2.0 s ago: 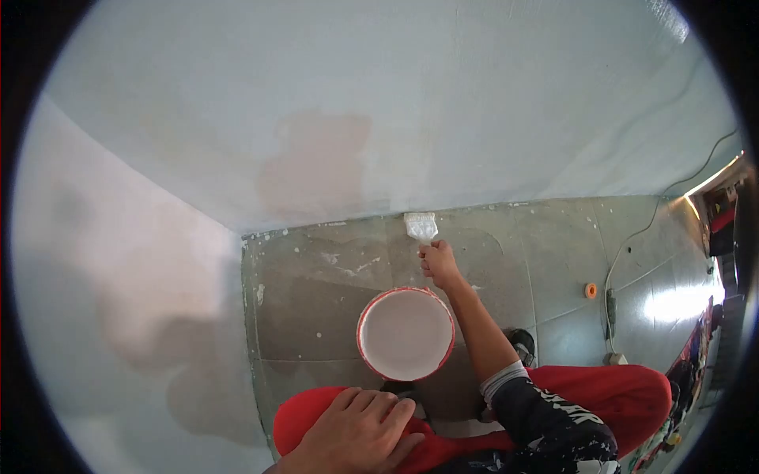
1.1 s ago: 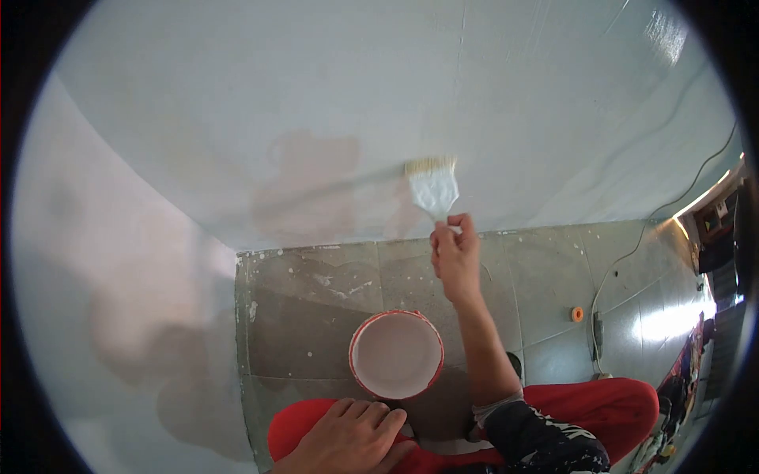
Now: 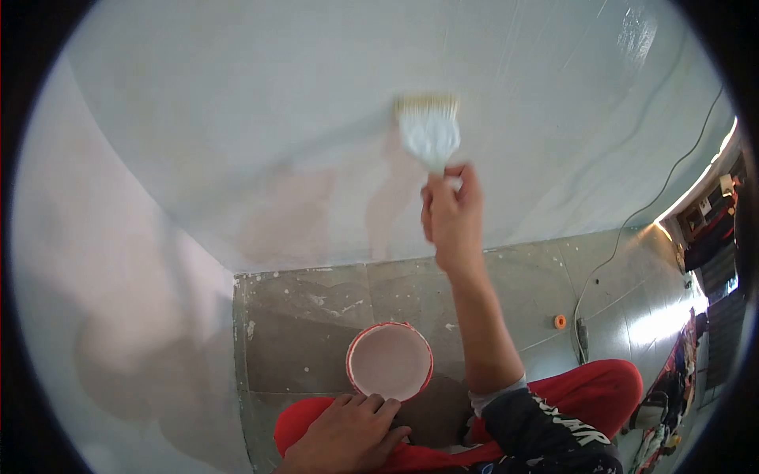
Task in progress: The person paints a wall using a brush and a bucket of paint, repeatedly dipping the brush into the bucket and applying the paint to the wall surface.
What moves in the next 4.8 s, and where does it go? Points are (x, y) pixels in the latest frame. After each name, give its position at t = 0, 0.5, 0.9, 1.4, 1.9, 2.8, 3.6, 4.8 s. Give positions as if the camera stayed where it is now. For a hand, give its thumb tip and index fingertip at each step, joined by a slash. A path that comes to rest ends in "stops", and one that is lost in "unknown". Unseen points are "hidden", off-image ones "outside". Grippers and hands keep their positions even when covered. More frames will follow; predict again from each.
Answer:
wide white paintbrush: (429, 133) (397, 272) (354, 291) (331, 306) (345, 304) (389, 377) outside (523, 159)
left hand: (407, 428)/(398, 401) (421, 428)/(403, 408) (421, 423)/(396, 415) (461, 390)/(446, 369) (355, 445)/(348, 414) (305, 426)/(281, 398) (357, 398)/(330, 381) (349, 417)/(328, 393)
right hand: (433, 169)/(438, 175) (408, 290)/(410, 291) (380, 299)/(379, 300) (354, 309)/(351, 312) (373, 313)/(374, 312) (422, 361)/(425, 353) (657, 35)/(653, 20) (545, 186)/(547, 171)

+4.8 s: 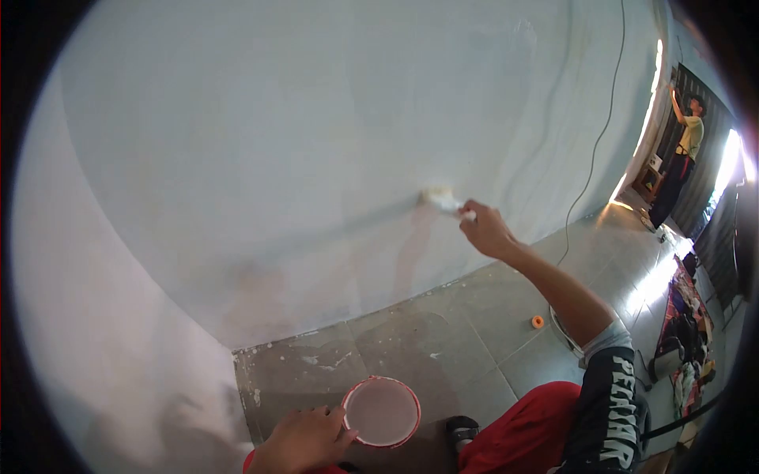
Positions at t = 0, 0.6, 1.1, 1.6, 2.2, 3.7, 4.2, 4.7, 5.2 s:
wide white paintbrush: (444, 201) (381, 399) (370, 421) (369, 418) (373, 420) (398, 382) (392, 319) (380, 20) (322, 100)
left hand: (354, 432)/(334, 419) (335, 452)/(319, 438) (339, 449)/(324, 435) (340, 449)/(323, 435) (343, 433)/(326, 421) (283, 390)/(281, 383) (293, 388)/(286, 384) (313, 381)/(313, 374) (312, 380)/(314, 372)
right hand: (466, 217)/(466, 204) (410, 392)/(400, 383) (389, 420)/(376, 421) (386, 417)/(373, 418) (391, 417)/(390, 414) (425, 372)/(427, 394) (430, 328)/(423, 355) (442, 46)/(427, 62) (357, 135)/(349, 116)

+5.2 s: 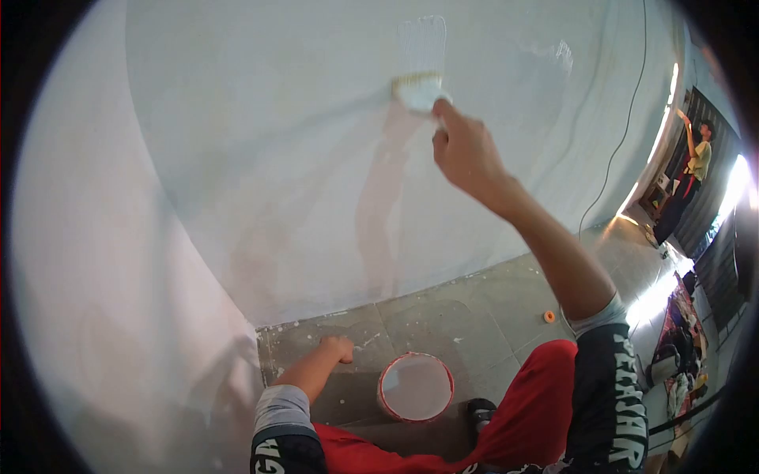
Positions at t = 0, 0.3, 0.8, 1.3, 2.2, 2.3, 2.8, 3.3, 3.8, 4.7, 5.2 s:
wide white paintbrush: (421, 94) (438, 44) (404, 171) (423, 117) (395, 244) (399, 249) (436, 43) (408, 56) (392, 189) (371, 265) (399, 74)
left hand: (342, 356)/(343, 349) (343, 358)/(342, 353) (343, 359)/(343, 354) (345, 362)/(344, 356) (347, 368)/(347, 362) (348, 368)/(348, 361) (347, 363)/(347, 358) (346, 366)/(346, 362) (354, 368)/(354, 364) (351, 370)/(352, 366) (351, 372)/(346, 367)
right hand: (446, 125)/(440, 110) (476, 56)/(474, 46) (418, 203)/(421, 192) (446, 108)/(453, 107) (408, 262)/(407, 251) (413, 257)/(413, 250) (468, 41)/(471, 38) (424, 89)/(424, 76) (411, 201)/(411, 199) (381, 275)/(381, 272) (395, 110)/(399, 109)

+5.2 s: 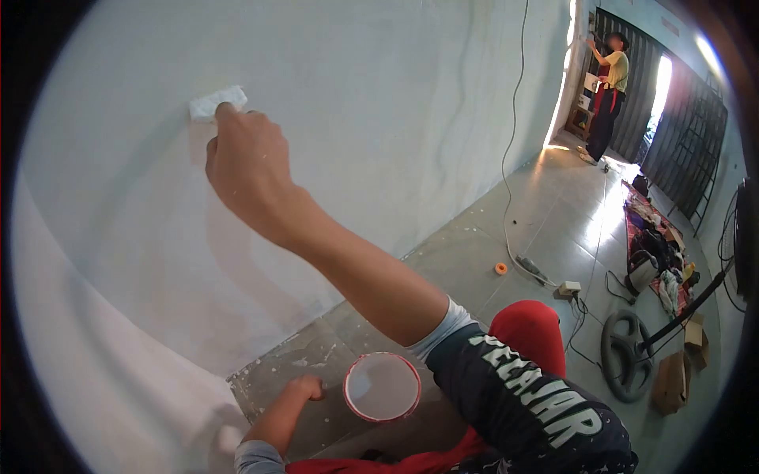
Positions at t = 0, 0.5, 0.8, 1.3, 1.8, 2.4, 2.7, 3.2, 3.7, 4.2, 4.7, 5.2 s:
wide white paintbrush: (219, 104) (284, 279) (245, 209) (239, 210) (266, 259) (281, 285) (298, 297) (251, 231) (302, 292) (280, 228) (311, 281) (282, 224)
right hand: (226, 142)/(231, 138) (294, 298)/(293, 286) (264, 215)/(264, 212) (255, 249)/(251, 226) (280, 264)/(280, 253) (292, 307)/(289, 294) (309, 303)/(308, 297) (271, 259)/(265, 243) (316, 299)/(313, 292) (298, 254)/(295, 242) (323, 289)/(323, 281) (298, 256)/(295, 242)

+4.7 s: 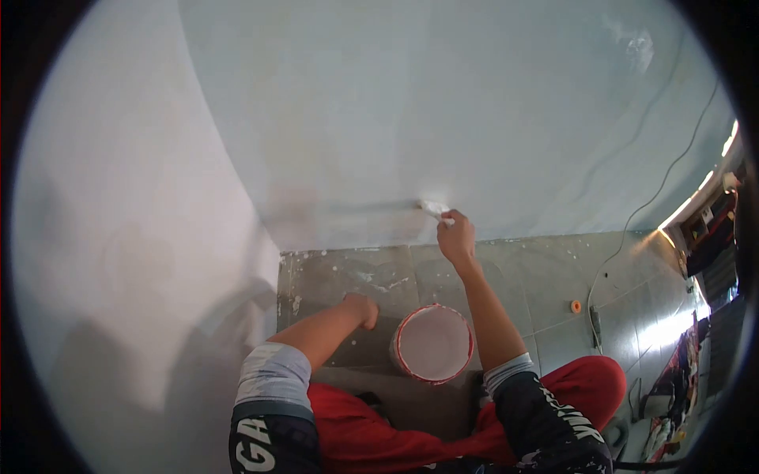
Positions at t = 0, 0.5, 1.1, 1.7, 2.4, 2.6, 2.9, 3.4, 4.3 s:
wide white paintbrush: (435, 209) (454, 140) (405, 161) (443, 252) (439, 270) (441, 306) (435, 340) (415, 347) (411, 349)
left hand: (361, 322)/(366, 315) (370, 318)/(368, 312) (378, 315)/(374, 308) (356, 334)/(352, 329) (404, 359)/(393, 360) (379, 381)/(363, 378) (395, 380)/(377, 371) (398, 388)/(380, 370) unknown
right hand: (443, 223)/(445, 216) (452, 179)/(457, 164) (423, 195)/(430, 176) (461, 261)/(463, 248) (467, 269)/(460, 260) (471, 296)/(461, 290) (459, 335)/(450, 330) (435, 346)/(427, 345) (434, 344)/(421, 342)

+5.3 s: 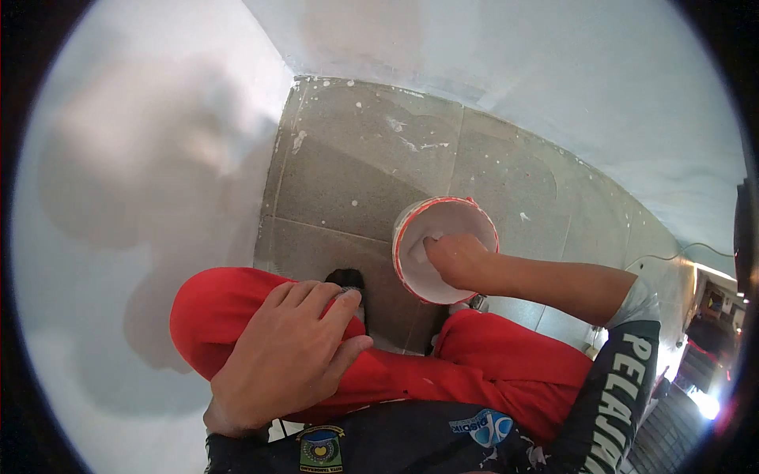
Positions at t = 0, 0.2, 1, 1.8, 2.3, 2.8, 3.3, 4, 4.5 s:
wide white paintbrush: (422, 249) (424, 254) (477, 257) (477, 265) (478, 259) (484, 253) (488, 245) (483, 236) (474, 224)
left hand: (365, 336)/(351, 296) (363, 336)/(348, 295) (367, 324)/(355, 282) stops
right hand: (446, 259)/(438, 246) (453, 263)/(449, 251) (518, 248)/(523, 264) (516, 250)/(518, 267) (518, 247)/(522, 263) (521, 244)/(525, 260) (522, 243)/(526, 260) (523, 237)/(523, 241) (513, 231)/(503, 220)

